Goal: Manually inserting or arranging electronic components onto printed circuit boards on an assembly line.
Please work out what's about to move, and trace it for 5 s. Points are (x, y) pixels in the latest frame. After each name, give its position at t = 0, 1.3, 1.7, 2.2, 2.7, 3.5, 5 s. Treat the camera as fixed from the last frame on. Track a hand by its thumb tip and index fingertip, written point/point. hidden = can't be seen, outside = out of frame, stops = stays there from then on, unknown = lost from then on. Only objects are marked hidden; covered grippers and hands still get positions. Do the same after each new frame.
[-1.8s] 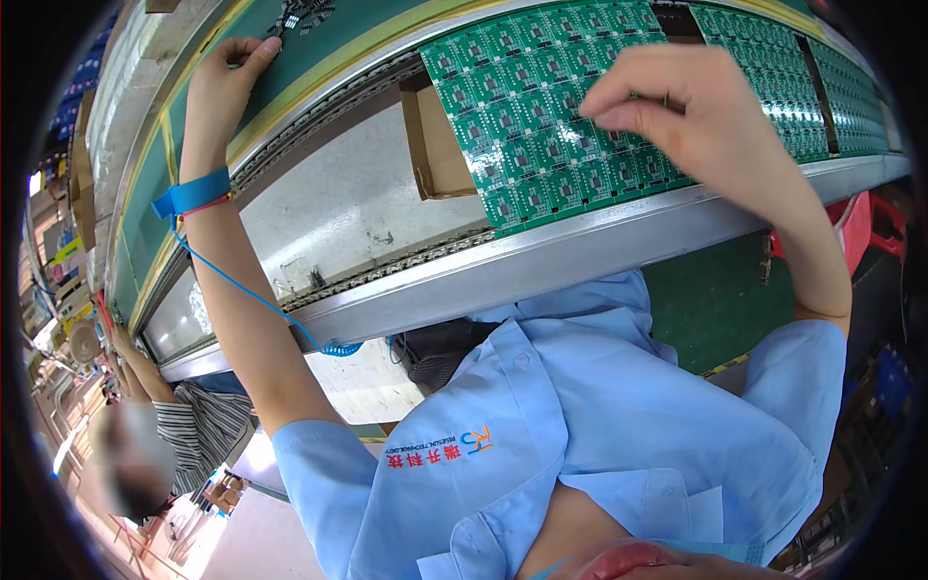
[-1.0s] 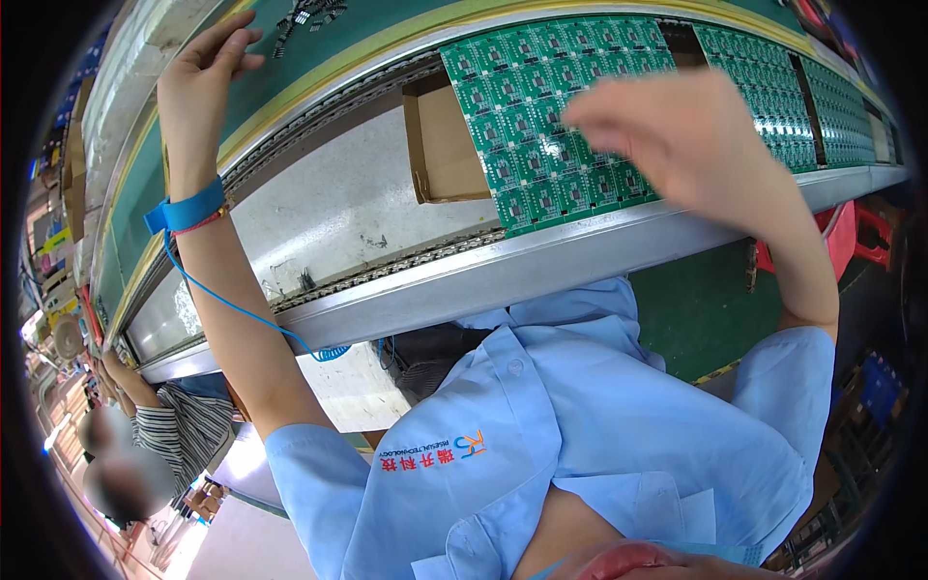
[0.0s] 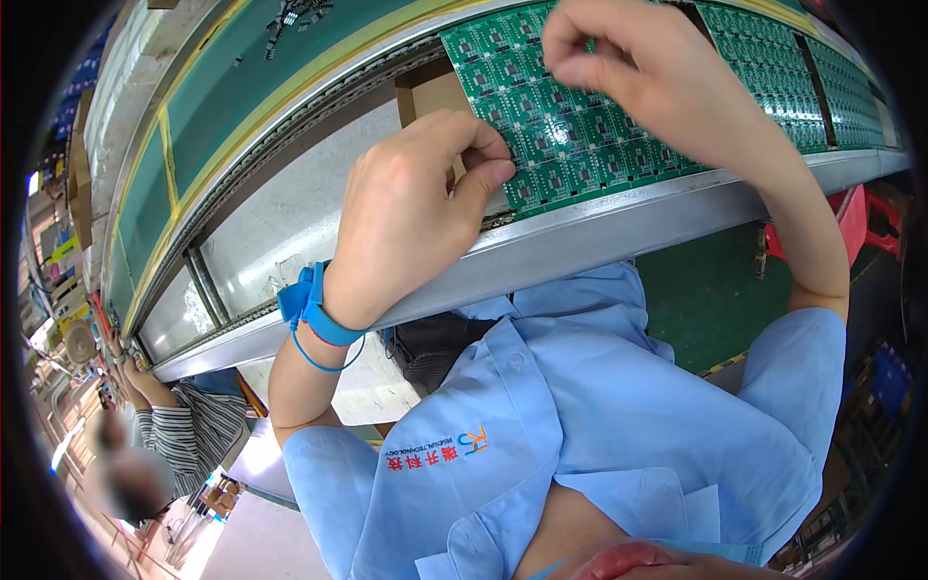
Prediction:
left hand: (494, 173)/(490, 160) (261, 19)/(251, 22) (241, 22)/(250, 7) (347, 20)/(359, 5) (490, 87)/(495, 70) (588, 182)/(576, 179) (414, 39)/(420, 20)
right hand: (559, 67)/(559, 60) (626, 174)/(624, 170) (655, 155)/(638, 143) (654, 159)/(634, 138) (661, 164)/(650, 147) (622, 179)/(634, 169) (664, 172)/(640, 156)

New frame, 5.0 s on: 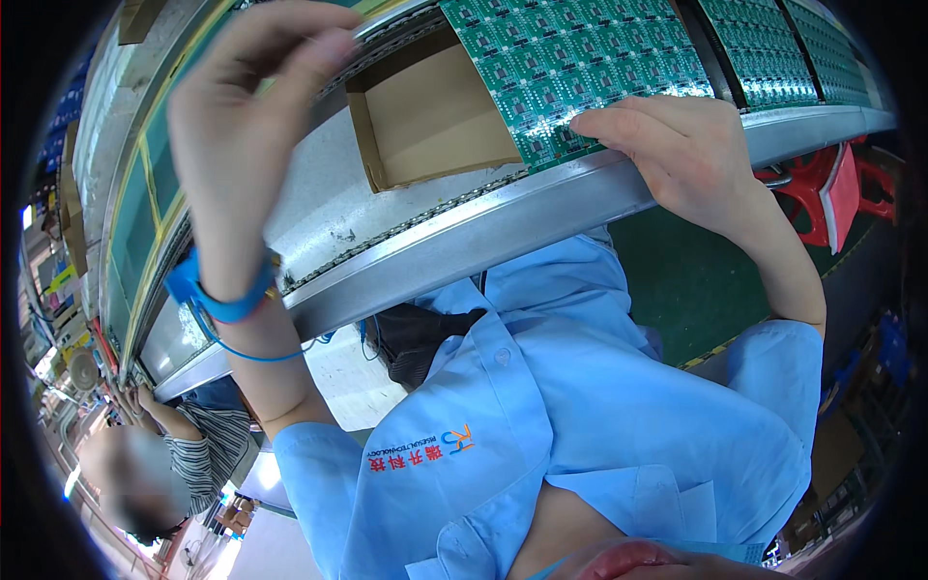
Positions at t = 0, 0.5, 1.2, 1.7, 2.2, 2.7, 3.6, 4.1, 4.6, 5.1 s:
green circuit board panel: (583, 70) (583, 70) (583, 70) (609, 44) (650, 34) (693, 30) (799, 42) stops
green circuit board panel: hidden hidden hidden hidden hidden hidden (153, 356) (153, 356) (170, 327) (213, 276)
green circuit board panel: (761, 46) (761, 46) (761, 46) (761, 46) (761, 46) (794, 49) hidden hidden hidden hidden
left hand: (331, 49)/(337, 30) (527, 161)/(561, 114) (541, 164)/(580, 114) (327, 73)/(331, 46) (296, 122)/(299, 101) (278, 147)/(280, 132) (254, 151)/(256, 135) (157, 376)/(155, 380) (169, 365)/(170, 365) (185, 322)/(210, 334)
right hand: (614, 140)/(581, 126) (652, 113)/(615, 95) (630, 144)/(612, 122) (589, 180)/(569, 170) (574, 137)/(573, 129) (618, 108)/(620, 98) (726, 46)/(728, 43) outside outside outside

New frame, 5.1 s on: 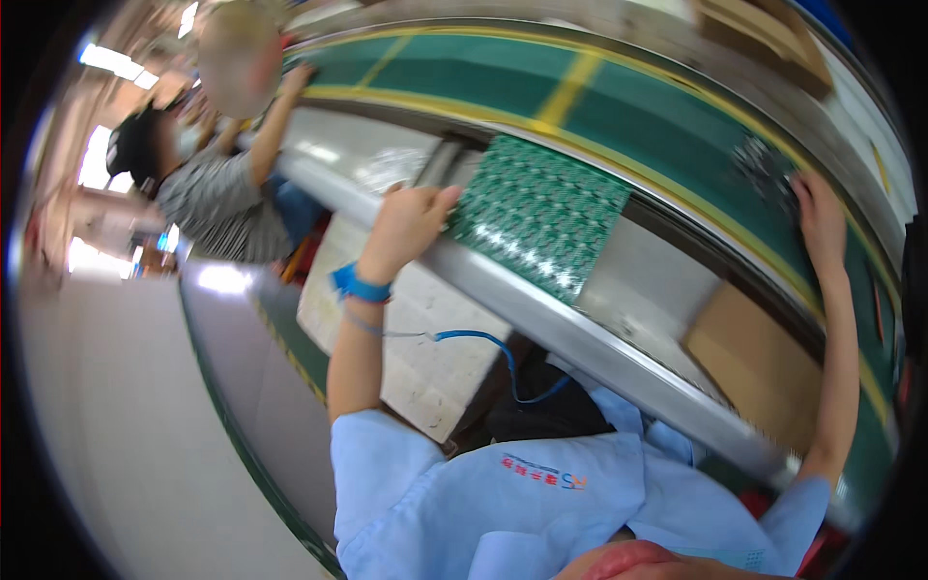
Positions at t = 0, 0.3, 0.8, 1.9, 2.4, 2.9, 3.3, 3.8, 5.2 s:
green circuit board panel: (541, 216) (648, 281) (726, 342) stops
left hand: (457, 189)/(444, 216) (577, 260)/(554, 263) (739, 165)/(736, 140) (697, 112)/(688, 113) (677, 106)/(676, 108) (649, 92)/(659, 93) (655, 95)/(663, 96) (728, 208)/(729, 204) (726, 252)/(725, 245)
right hand: (799, 185)/(800, 176) (807, 197)/(805, 184) (810, 205)/(809, 195) (802, 216)/(808, 213) (752, 294)/(753, 283) (722, 334)/(725, 332) (726, 337)/(730, 338) (790, 247)/(791, 235) (749, 345)/(744, 332)

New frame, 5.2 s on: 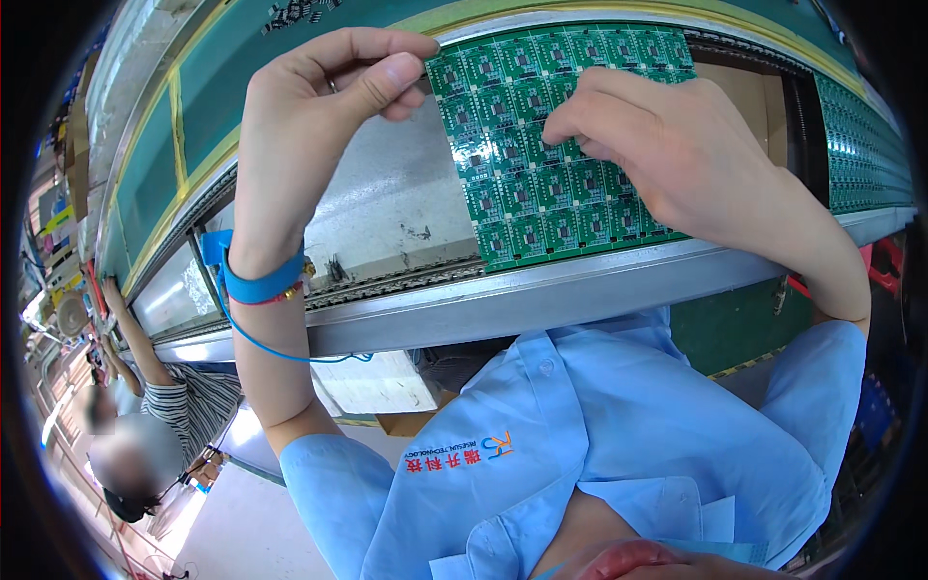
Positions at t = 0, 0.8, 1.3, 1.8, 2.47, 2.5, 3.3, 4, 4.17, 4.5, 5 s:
left hand: (417, 63)/(423, 49) (414, 85)/(426, 63) (438, 107)/(450, 94) (491, 160)/(503, 148) (510, 171)/(528, 141) (513, 171)/(530, 141) outside outside outside outside (515, 60)/(540, 49)
right hand: (604, 137)/(570, 132) outside outside (646, 96)/(619, 84) (666, 118)/(637, 109) (666, 119)/(636, 110) (657, 194)/(640, 166) outside outside outside outside

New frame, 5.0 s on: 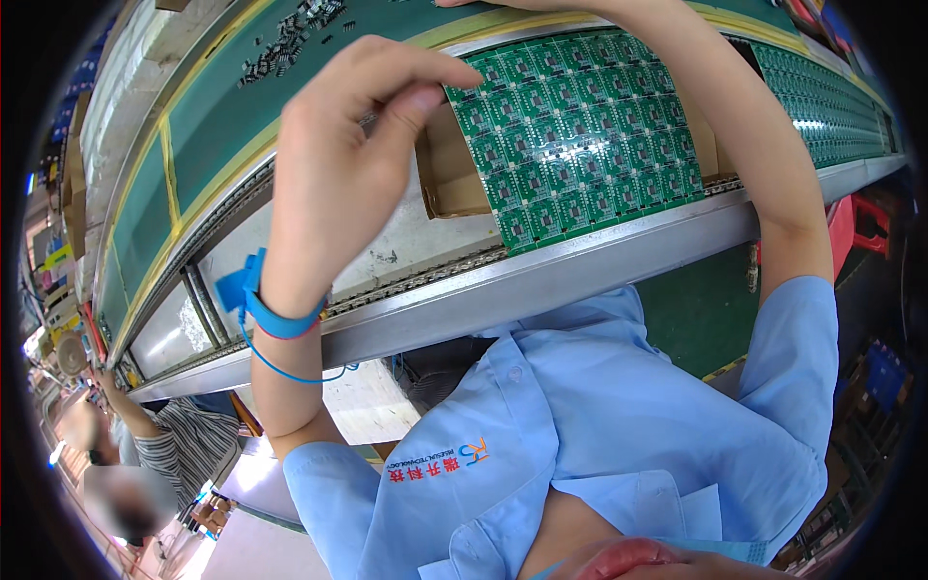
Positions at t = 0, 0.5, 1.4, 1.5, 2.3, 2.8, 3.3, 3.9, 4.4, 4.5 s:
left hand: (428, 91)/(449, 78) (532, 191)/(578, 163) (286, 52)/(260, 57) (284, 57)/(260, 65) (252, 41)/(253, 32) (258, 43)/(258, 34) (448, 82)/(472, 48) (529, 187)/(536, 179) (550, 196)/(551, 194) (532, 174)/(535, 171)
right hand: (444, 1)/outside (446, 1)/outside (608, 171)/(603, 172) (610, 174)/(604, 173) (622, 174)/(617, 170) (623, 168)/(623, 168) outside outside (517, 0)/outside (551, 42)/(540, 39)

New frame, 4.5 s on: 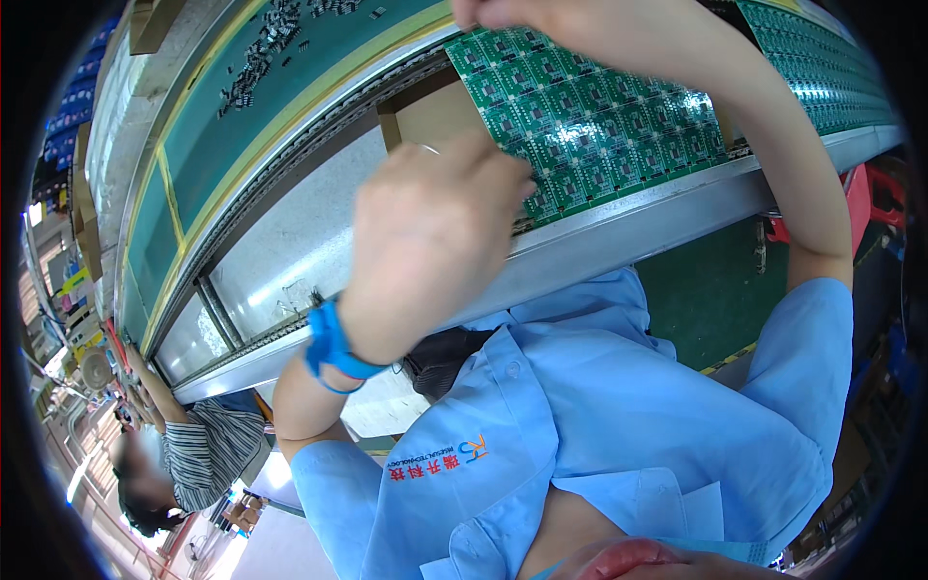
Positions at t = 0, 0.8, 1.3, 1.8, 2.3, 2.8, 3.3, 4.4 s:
left hand: (491, 168)/(494, 164) outside (548, 168)/(542, 154) (580, 198)/(578, 196) (366, 13)/(357, 6) (353, 10)/outside (501, 76)/(523, 52) (593, 192)/(581, 191)
right hand: (490, 30)/(483, 28) (628, 192)/(611, 180) (641, 165)/(642, 149) (675, 148)/(661, 145) (680, 151)/(668, 146) (674, 150)/(672, 142) (667, 178)/(662, 164) (667, 192)/(672, 165)

